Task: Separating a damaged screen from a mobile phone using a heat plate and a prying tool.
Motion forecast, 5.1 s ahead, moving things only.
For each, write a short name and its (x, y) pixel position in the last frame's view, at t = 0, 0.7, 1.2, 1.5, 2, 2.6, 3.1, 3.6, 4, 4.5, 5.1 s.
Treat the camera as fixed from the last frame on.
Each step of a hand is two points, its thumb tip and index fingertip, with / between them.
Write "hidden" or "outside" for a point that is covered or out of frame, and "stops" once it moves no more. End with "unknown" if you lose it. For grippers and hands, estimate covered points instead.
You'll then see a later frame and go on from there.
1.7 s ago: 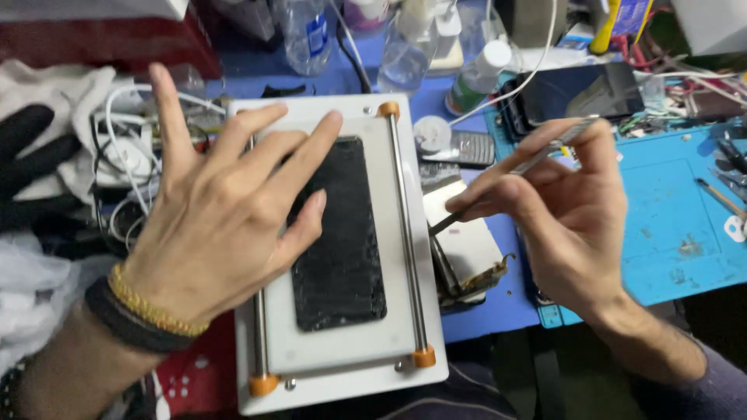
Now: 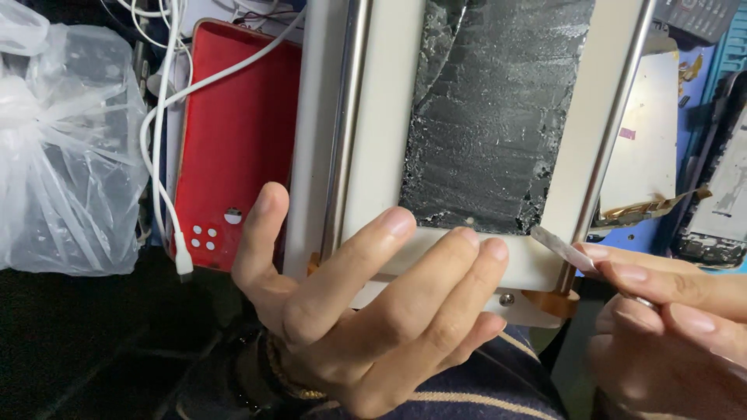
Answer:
metal scalpel prying tool: (640, 300) (631, 294) (675, 316) (709, 331) (662, 296) (666, 296) (670, 299) (667, 302) (663, 299) stops
left hand: (483, 314)/(493, 251) (488, 332)/(485, 267) (483, 315)/(489, 270) (465, 315)/(482, 252) (482, 302)/(483, 243) (478, 299)/(478, 247) (474, 301)/(481, 247) (482, 303)/(483, 248) (478, 304)/(483, 248) (478, 304)/(482, 260) (482, 306)/(487, 262)
right hand: (738, 290)/(683, 259) (663, 292)/(618, 264) (692, 293)/(695, 298) (701, 302)/outside (674, 281)/(679, 290) (677, 272)/(659, 280) (676, 281)/(666, 284) (674, 275)/(669, 291) (673, 268)/(656, 286) (679, 273)/(666, 272) (679, 273)/(661, 291)

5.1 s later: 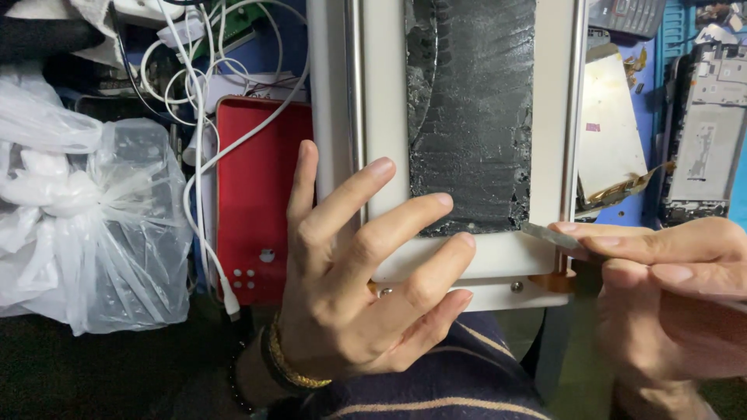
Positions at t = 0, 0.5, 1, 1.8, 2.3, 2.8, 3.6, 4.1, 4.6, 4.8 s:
metal scalpel prying tool: (628, 262) (637, 263) (643, 257) (636, 257) (640, 260) (630, 257) (630, 261) (624, 262) (620, 266) (631, 266)
right hand: (638, 238)/(631, 256) (637, 236)/(635, 248) (636, 239)/(639, 242) (632, 249)/(644, 253) (648, 238)/(629, 254) (627, 241)/(629, 240) (625, 246)/(629, 251) (620, 241)/(628, 243) (614, 243)/(622, 246) (616, 246)/(601, 259)

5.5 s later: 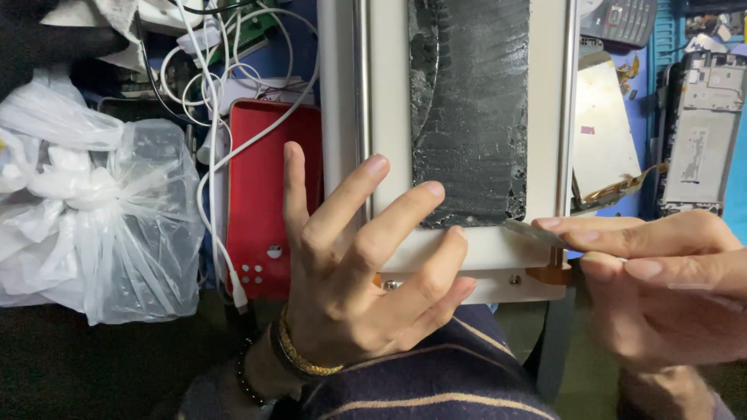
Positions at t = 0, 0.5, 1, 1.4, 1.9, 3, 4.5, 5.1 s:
metal scalpel prying tool: (614, 258) (609, 264) (613, 269) (611, 282) (615, 281) (616, 273) (620, 270) (622, 282)
right hand: (599, 238)/(588, 235) (594, 244)/(578, 243) (603, 241)/(580, 229) (609, 258)/(600, 244) (602, 265)/(597, 254) (597, 262)/(598, 241) (601, 249)/(598, 249) (598, 255)/(590, 243)

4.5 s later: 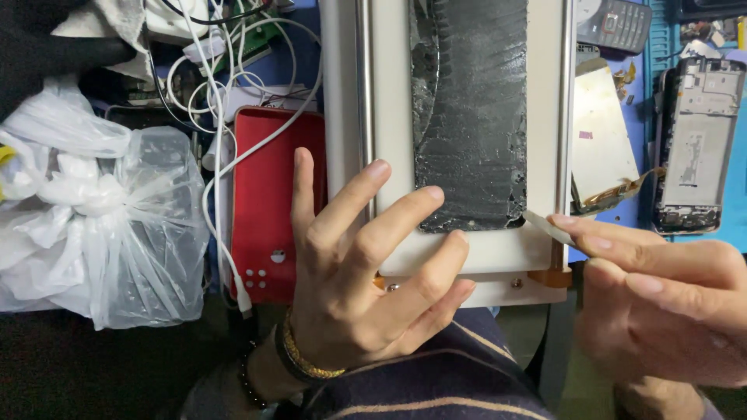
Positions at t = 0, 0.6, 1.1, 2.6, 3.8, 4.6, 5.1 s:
right hand: (598, 251)/(596, 250) (596, 257)/(588, 245) (591, 255)/(578, 244) (596, 248)/(589, 234) (600, 239)/(598, 247) (602, 240)/(597, 257) (607, 243)/(596, 253)

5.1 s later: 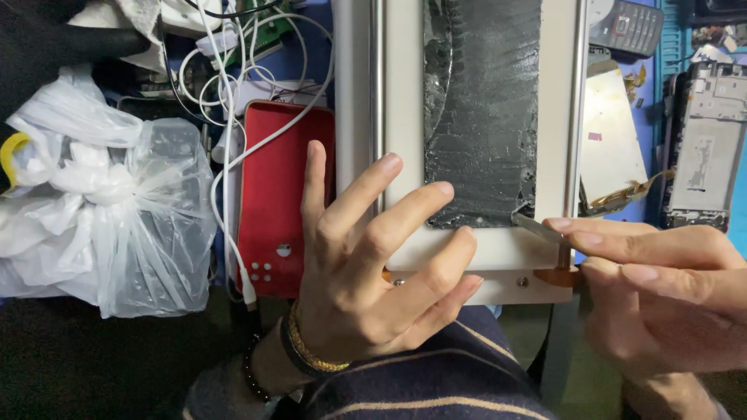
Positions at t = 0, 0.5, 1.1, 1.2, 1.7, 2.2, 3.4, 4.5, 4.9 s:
metal scalpel prying tool: (614, 266) (610, 266) (629, 260) (616, 258) (615, 256) (617, 255) (616, 254) (612, 254) (618, 254)
right hand: (611, 243)/(600, 253) (606, 244)/(597, 263) (615, 243)/(602, 243) (607, 234)/(602, 241) (608, 234)/(603, 245) (617, 232)/(615, 232) (608, 232)/(603, 242) stops

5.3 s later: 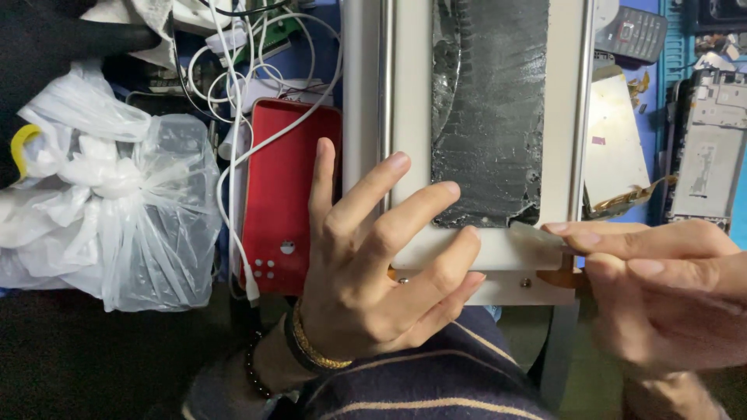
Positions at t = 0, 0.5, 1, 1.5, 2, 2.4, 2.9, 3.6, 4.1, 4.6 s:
metal scalpel prying tool: (620, 260) (613, 275) (612, 272) (612, 270) (614, 270) (613, 270) (619, 268) (607, 268) (601, 277) (601, 273)
right hand: (615, 235)/(601, 244) (603, 244)/(591, 250) (600, 249)/(588, 251) (600, 247)/(584, 246) (598, 252)/(584, 243) (591, 248)/(574, 235) (600, 252)/(588, 241) (598, 251)/(593, 252) (592, 257)/(581, 239) (587, 255)/(577, 231)

